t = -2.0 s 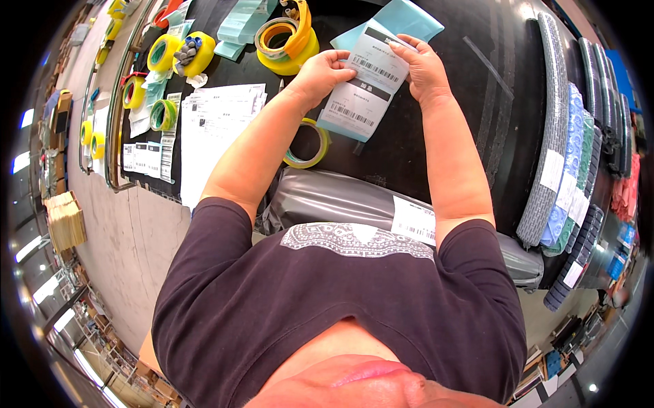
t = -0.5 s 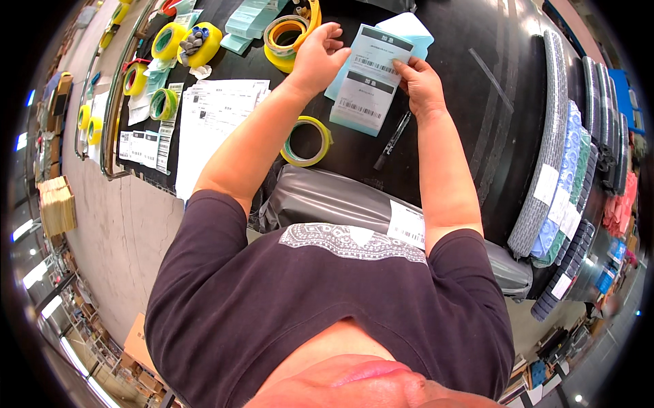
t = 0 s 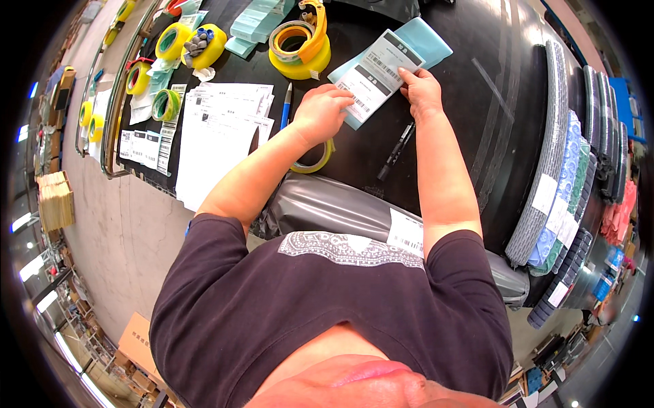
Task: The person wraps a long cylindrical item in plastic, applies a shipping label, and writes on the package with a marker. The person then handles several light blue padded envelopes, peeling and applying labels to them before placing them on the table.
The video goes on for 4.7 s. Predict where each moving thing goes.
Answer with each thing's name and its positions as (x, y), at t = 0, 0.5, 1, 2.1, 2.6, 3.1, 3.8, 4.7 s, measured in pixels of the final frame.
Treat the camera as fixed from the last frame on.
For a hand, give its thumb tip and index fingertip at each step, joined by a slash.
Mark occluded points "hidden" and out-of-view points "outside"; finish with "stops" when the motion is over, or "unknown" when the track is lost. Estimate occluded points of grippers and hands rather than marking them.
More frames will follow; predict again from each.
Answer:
light blue label backing strip: (386, 73) (386, 75) (385, 71) (391, 72) (377, 92) (377, 94) (379, 94) (370, 93)
white barcode label with black header: (395, 59) (394, 61) (394, 57) (402, 61) (388, 68) (387, 69) (386, 69) (376, 72)
left hand: (343, 113)/(350, 102) (343, 115)/(348, 112) (343, 120)/(348, 117) (353, 109)/(354, 103) (375, 50)/(371, 41) (377, 49)/(373, 46) (376, 47)/(369, 42) (364, 41)/(363, 38)
right hand: (399, 67)/(400, 69) (400, 67)/(401, 69) (406, 68)/(405, 68) (414, 68)/(410, 66) (401, 64)/(398, 67) (399, 65)/(396, 70) (400, 64)/(395, 70) (392, 66)/(389, 72)

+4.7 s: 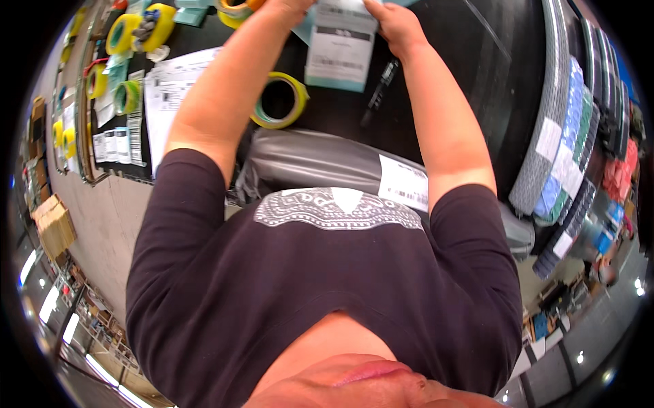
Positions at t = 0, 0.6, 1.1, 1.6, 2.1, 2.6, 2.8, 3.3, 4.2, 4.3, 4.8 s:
light blue label backing strip: (340, 36) (324, 59) (330, 48) (348, 15) (339, 14) (363, 73) stops
white barcode label with black header: (343, 12) hidden hidden outside outside (359, 58) (476, 151) (464, 172) (449, 173) (447, 173) (443, 177)
left hand: outside outside outside outside outside (239, 67)/(263, 32) (432, 139)/(454, 118) (457, 157)/(456, 143) (432, 160)/(430, 138) (430, 160)/(429, 138) (425, 167)/(425, 143)
right hand: (360, 4)/(359, 11) (351, 6)/(346, 8) (371, 10)/(363, 12) (363, 12)/(359, 14) (360, 15)/(360, 14) (454, 101)/(427, 66) (479, 210)/(478, 181) (472, 207)/(470, 206) (456, 204)/(455, 213) (455, 204)/(454, 213) (450, 213)/(456, 223)

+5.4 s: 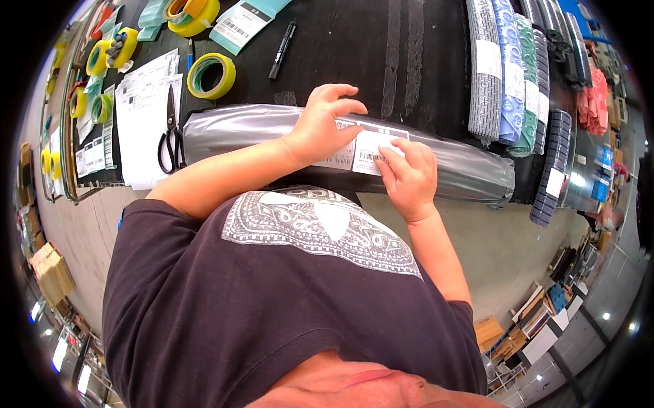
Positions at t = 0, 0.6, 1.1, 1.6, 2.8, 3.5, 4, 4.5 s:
light blue label backing strip: (250, 17) (250, 17) (250, 17) outside (246, 42) (251, 35) stops
white barcode label with black header: (378, 151) (382, 155) (387, 163) stops
long gray plastic-wrapped package: (360, 151) (357, 152) (300, 127) stops
left hand: (358, 134)/(365, 113) (353, 182)/(370, 131) (264, 48)/(259, 10) (250, 45)/(238, 2) (254, 26)/(251, 8) (250, 49)/(243, 28) (252, 49)/(244, 28) unknown
right hand: (381, 161)/(384, 150) (397, 189)/(399, 134) (368, 51)/(388, 27) outside (288, 3)/outside outside stops

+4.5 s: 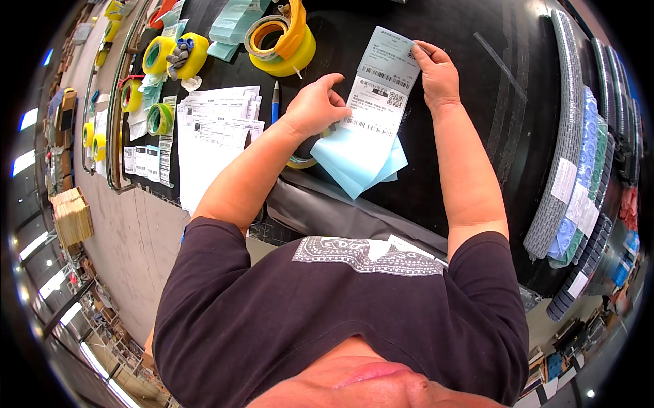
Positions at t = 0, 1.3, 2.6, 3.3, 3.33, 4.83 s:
light blue label backing strip: (366, 130) (375, 96) (449, 97) (450, 121) (451, 122) (458, 130)
right hand: (414, 45)/(411, 42) (447, 55)/(444, 48) (471, 138)/(455, 129) (476, 170)/(482, 155) (476, 175)/(481, 159) (471, 155)/(469, 140)

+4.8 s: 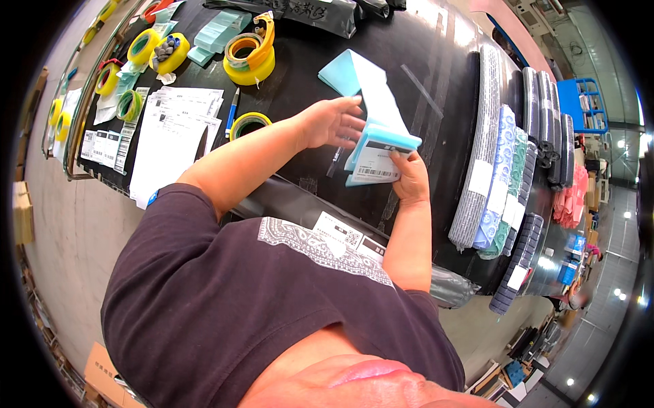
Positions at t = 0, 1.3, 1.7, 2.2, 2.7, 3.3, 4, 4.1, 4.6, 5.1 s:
light blue label backing strip: (378, 128) (329, 135) (363, 103) (338, 136) (335, 132) (344, 122) (354, 114) (358, 102) (344, 90) (349, 91)
left hand: (358, 100)/(367, 115) (341, 107)/(341, 105) (334, 97)/(332, 97) (344, 127)/(349, 118) (337, 134)/(340, 124) (335, 131)/(343, 129) (325, 93)/(325, 69) (325, 94)/(326, 76) (331, 93)/(322, 86) (319, 102)/(315, 87)
right hand: (390, 152)/(389, 142) (345, 179)/(352, 170) (386, 113)/(384, 98) (349, 170)/(355, 164) (350, 165)/(350, 157) (361, 129)/(356, 121) (385, 120)/(376, 110) (384, 104)/(375, 97) (348, 84)/(351, 86) (362, 86)/(358, 82)

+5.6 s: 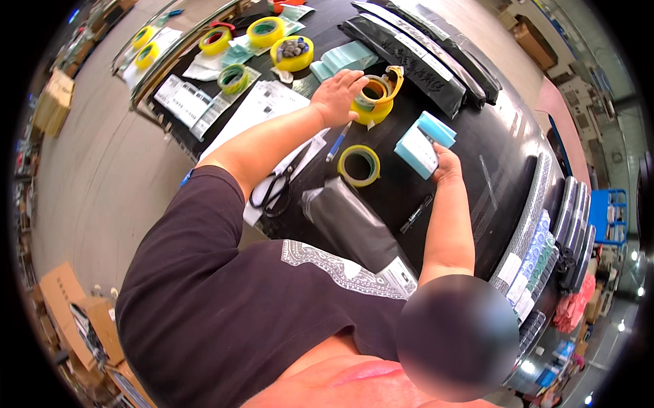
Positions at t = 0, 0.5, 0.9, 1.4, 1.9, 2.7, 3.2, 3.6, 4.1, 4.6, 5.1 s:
light blue label backing strip: (423, 144) (416, 143) (407, 124) (385, 116) stops
white barcode label with black header: hidden hidden hidden hidden (409, 309) (393, 298) (380, 297) (373, 298) (383, 266) (406, 241) (408, 251)
long gray plastic-wrapped package: (386, 263) (386, 263) (386, 263) (386, 263) (397, 293) (376, 280) (376, 291) (375, 294) (395, 256) (385, 234) (381, 250)
yellow tape roll with orange dispenser: (374, 98) (380, 103) (376, 86) (381, 92) (385, 108) stops
black marker pen: (416, 214) (416, 214) (416, 214) (416, 214) (416, 214) (416, 214) (416, 214) (416, 214) (416, 214) (416, 214) (437, 210)
left hand: (358, 112)/(368, 82) (362, 119)/(398, 98) (359, 101)/(386, 74) (364, 103)/(394, 79) (341, 227)/(391, 208) (282, 251)/(323, 233) (269, 212)/(264, 186) (251, 189)/(242, 183) (218, 226)/(220, 223) (254, 241)/(239, 234) (246, 247)/(232, 233)
right hand: (435, 142)/(428, 138) (425, 146)/(424, 145) (413, 126)/(411, 125) (448, 134)/(448, 134) (404, 335)/(440, 311) (409, 323)/(424, 282) (477, 344)/(468, 340) (474, 360)/(470, 344) (534, 270)/(525, 259) (417, 191)/(434, 196) (467, 206)/(461, 205)

